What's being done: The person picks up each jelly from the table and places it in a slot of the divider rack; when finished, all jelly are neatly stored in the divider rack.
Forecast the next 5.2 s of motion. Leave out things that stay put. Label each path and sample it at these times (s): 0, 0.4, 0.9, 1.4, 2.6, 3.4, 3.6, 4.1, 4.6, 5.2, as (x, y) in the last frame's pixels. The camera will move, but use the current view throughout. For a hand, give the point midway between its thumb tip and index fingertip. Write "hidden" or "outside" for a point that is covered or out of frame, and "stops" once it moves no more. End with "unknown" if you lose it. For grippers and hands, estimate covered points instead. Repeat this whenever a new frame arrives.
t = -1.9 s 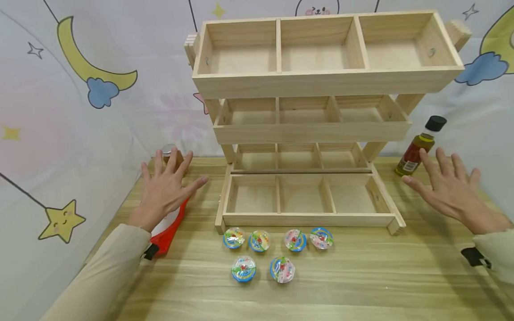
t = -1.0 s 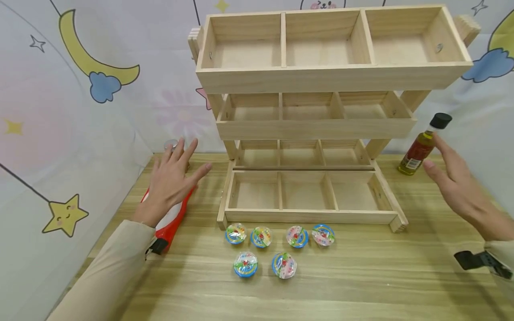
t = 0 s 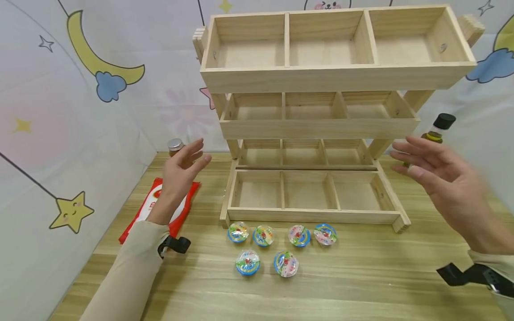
pink jelly cup: (325, 234) (325, 234) (325, 234) (325, 234) (324, 235) (320, 230) (315, 219) (295, 196) (275, 190) (261, 184)
left hand: (203, 149) (213, 158) (224, 166) (227, 172) (229, 176) stops
right hand: (402, 155) (368, 172) (335, 195) (324, 211) (318, 234) (313, 229) (307, 219) (288, 197) (269, 191) (254, 183)

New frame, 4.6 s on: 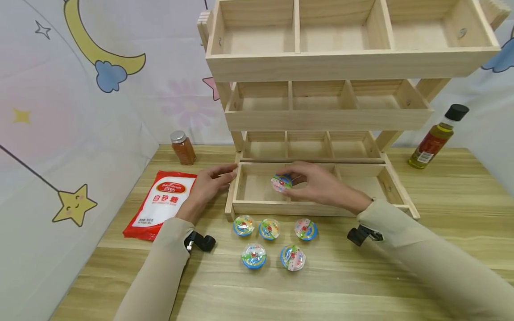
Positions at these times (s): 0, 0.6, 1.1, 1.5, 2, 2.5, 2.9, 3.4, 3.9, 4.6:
pink jelly cup: (281, 183) (266, 177) (255, 174) (249, 173) (249, 174) stops
right hand: (275, 184) (259, 176) (248, 174) (243, 173) (242, 175) (244, 174) (243, 177) (245, 178) (255, 173) (272, 189)

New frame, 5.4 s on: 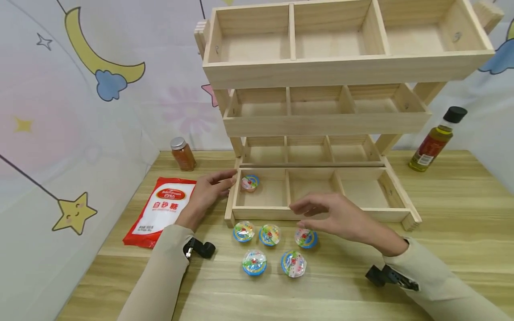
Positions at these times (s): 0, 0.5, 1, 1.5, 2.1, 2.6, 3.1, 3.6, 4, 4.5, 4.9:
pink jelly cup: (306, 237) (306, 237) (306, 237) (305, 237) (302, 237) (290, 221) (271, 200) (257, 191) (254, 191) (252, 196) (250, 197)
right hand: (289, 216) (294, 228) (298, 235) (299, 239) (295, 239) (284, 221) (266, 201) (251, 192) (248, 192) (246, 194) (246, 196)

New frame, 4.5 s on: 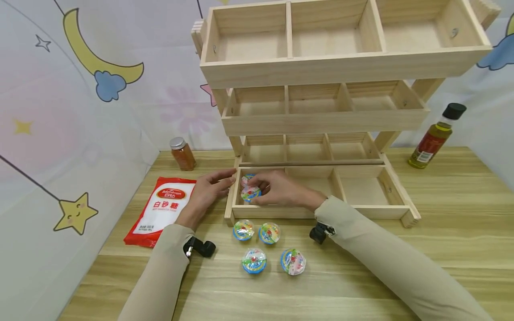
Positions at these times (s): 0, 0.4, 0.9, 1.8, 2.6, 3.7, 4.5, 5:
right hand: (246, 193) (245, 195) (246, 197) (255, 190) (267, 212) (278, 247) (287, 262) (286, 264)

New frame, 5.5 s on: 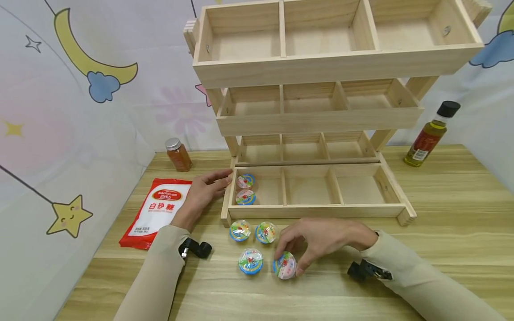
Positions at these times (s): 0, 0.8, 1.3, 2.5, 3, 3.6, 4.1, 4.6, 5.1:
pink jelly cup: (284, 266) (281, 234) (284, 200) (292, 170) (293, 175) stops
right hand: (281, 266) (279, 234) (282, 200) (289, 170) (290, 175) (290, 177) stops

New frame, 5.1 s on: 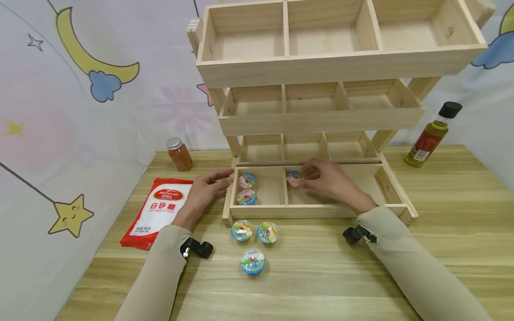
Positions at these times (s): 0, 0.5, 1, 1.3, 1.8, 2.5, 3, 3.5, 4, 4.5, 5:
yellow jelly cup: (267, 233) (267, 233) (267, 233) (267, 233) (267, 233) (267, 233) (267, 233) (268, 233) (269, 230) (275, 216) (286, 198)
right hand: (294, 178) (292, 177) (280, 185) (273, 198) (264, 216) (260, 229) (259, 234) (261, 235) (261, 232) (268, 218) (279, 200)

